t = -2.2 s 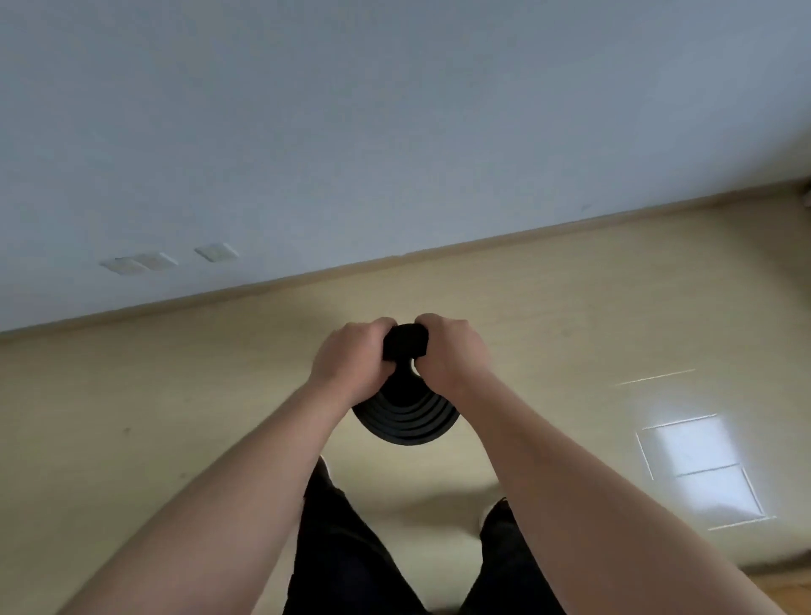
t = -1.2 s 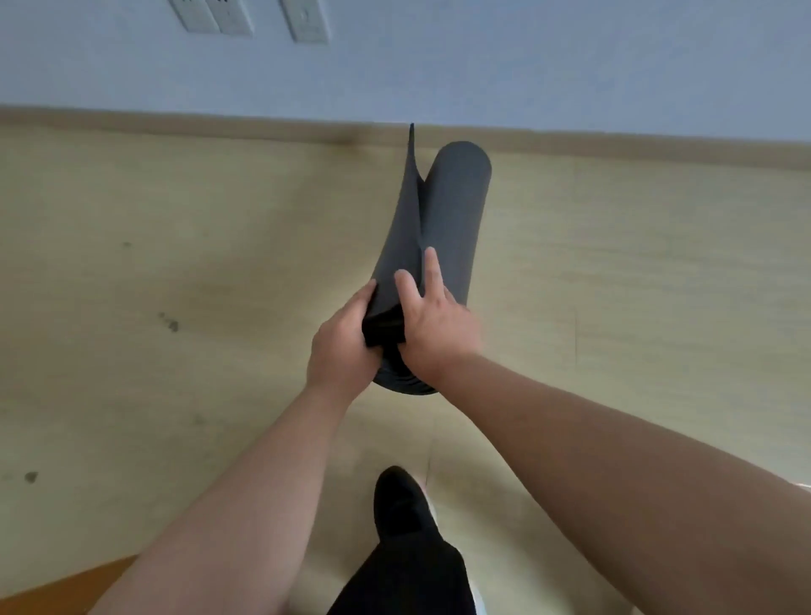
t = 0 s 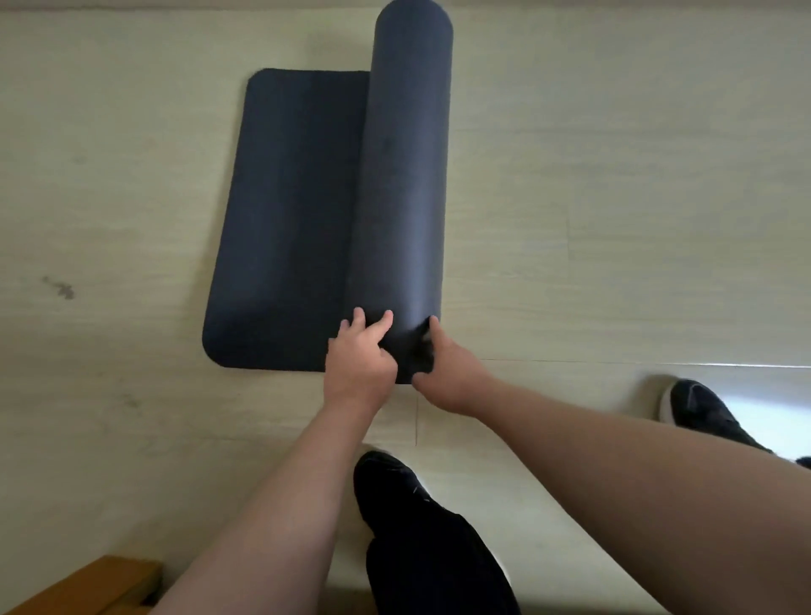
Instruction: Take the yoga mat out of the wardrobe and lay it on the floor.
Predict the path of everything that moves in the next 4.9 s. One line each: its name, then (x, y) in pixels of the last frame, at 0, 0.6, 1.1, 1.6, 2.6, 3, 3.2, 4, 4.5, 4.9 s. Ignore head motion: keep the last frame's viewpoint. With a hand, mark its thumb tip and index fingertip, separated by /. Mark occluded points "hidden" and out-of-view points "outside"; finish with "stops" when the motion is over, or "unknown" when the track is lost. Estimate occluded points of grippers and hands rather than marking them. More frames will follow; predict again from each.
dark gray yoga mat: (348, 209) (431, 217) (491, 213) (535, 221) (637, 225) (691, 227) (687, 229) (785, 230) outside outside
left hand: (371, 355)/(386, 311) (480, 297)/(467, 283) (560, 284)/(526, 265) (596, 290)/(558, 285) (676, 305)/(641, 284) (711, 313)/(731, 289) (739, 325)/(705, 292) outside outside outside
right hand: (422, 377)/(434, 316) (568, 334)/(560, 317) (624, 325)/(607, 318) (675, 315)/(653, 319) (760, 353)/(742, 347) (801, 348)/(772, 342) (795, 345)/(786, 343) outside outside outside

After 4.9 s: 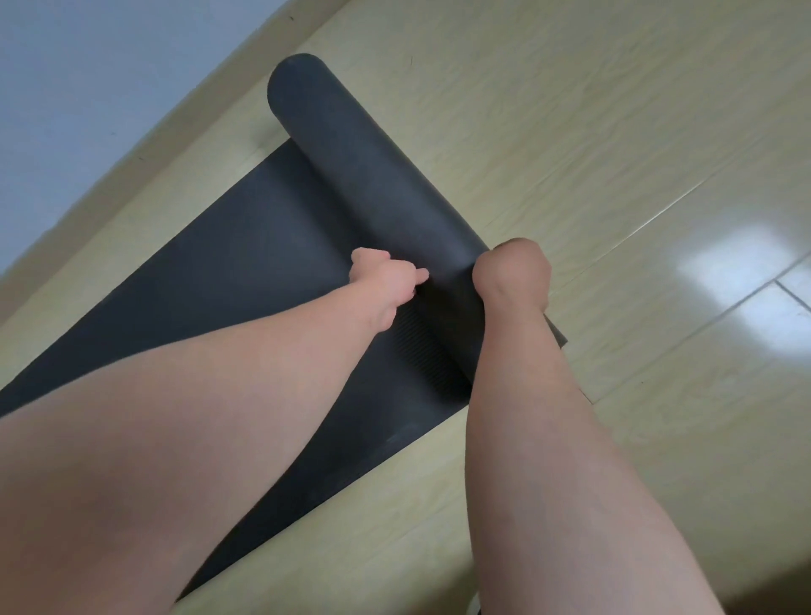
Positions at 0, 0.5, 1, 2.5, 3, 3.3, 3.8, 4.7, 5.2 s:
dark gray yoga mat: (279, 289) (297, 275) (316, 251) (466, 297) (506, 264) (498, 272) (384, 202) (345, 201) (307, 215)
left hand: (428, 276)/(391, 256) (438, 236)/(452, 199) (510, 178)/(487, 160) (800, 55)/outside outside outside (639, 282)/(648, 219) (574, 223)/(596, 179) (567, 208)/(559, 172)
right hand: (494, 266)/(491, 262) (528, 221)/(533, 216) (588, 204)/(589, 198) outside outside outside (743, 202)/(745, 212) (653, 176)/(656, 155) (630, 181)/(632, 171)

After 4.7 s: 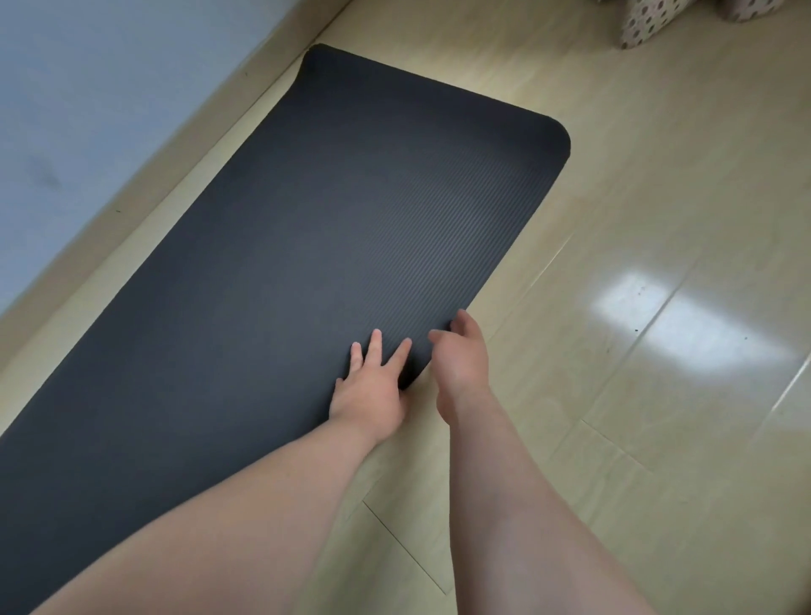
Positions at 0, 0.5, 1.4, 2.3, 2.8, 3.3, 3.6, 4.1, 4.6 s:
dark gray yoga mat: (203, 368) (160, 395) (168, 426) (178, 403) (178, 403) (178, 403) outside outside outside
left hand: (392, 387)/(406, 337) (384, 372)/(374, 333) (320, 448)/(308, 416) unknown
right hand: (436, 346)/(442, 317) (419, 353)/(432, 330) (348, 415)/(363, 396) unknown

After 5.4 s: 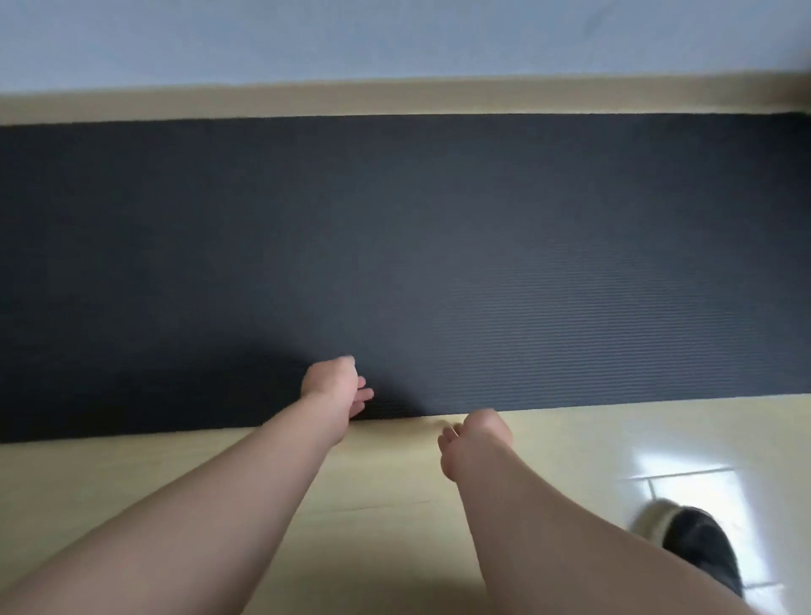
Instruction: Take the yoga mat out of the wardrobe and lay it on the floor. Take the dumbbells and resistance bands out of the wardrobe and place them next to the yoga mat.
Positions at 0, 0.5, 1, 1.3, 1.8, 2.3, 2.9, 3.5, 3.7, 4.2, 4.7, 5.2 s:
dark gray yoga mat: (342, 266) (342, 266) (596, 229) (578, 214) (554, 221) (501, 216) (501, 216) (501, 216) (501, 216) (501, 216) hidden hidden
left hand: (353, 362)/(362, 369) (622, 388)/(625, 378) (661, 396)/(665, 400) (655, 367)/(674, 373) (626, 361)/(636, 332) (574, 339)/(570, 318) unknown

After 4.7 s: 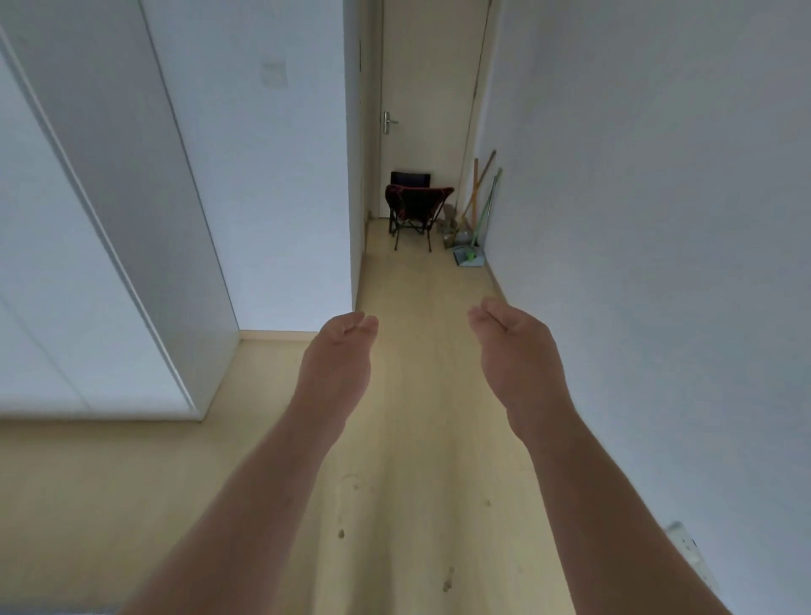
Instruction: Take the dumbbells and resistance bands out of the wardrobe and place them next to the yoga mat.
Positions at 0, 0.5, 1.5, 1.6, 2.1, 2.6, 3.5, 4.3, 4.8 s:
white wardrobe door with black knob: (25, 374) (25, 374) (25, 374) (25, 374) (25, 374) (25, 374) outside outside outside
left hand: (368, 320)/(373, 319) (267, 208)/(270, 214) outside outside outside outside outside outside outside
right hand: (472, 305)/(475, 294) (322, 187)/(333, 185) outside outside outside outside outside outside outside

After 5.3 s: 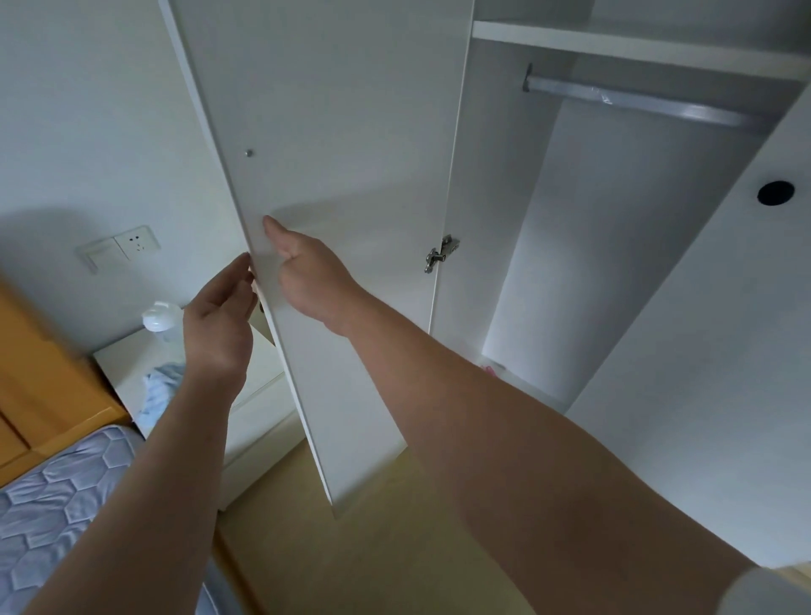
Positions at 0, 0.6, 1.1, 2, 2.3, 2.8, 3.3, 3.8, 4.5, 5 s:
white wardrobe door with black knob: (348, 216) (331, 217) stops
white wardrobe door with black knob: (729, 355) (729, 355) (729, 355) (807, 358) outside outside outside outside stops
left hand: (246, 289)/(247, 259) (440, 296)/(459, 286) (640, 239)/(663, 233) (714, 303)/(732, 324) (782, 364)/(797, 395) outside outside outside (547, 416)/(555, 419) (491, 421)/(498, 420)
right hand: (287, 270)/(277, 223) (536, 266)/(534, 240) (784, 206)/(809, 187) outside outside outside unknown

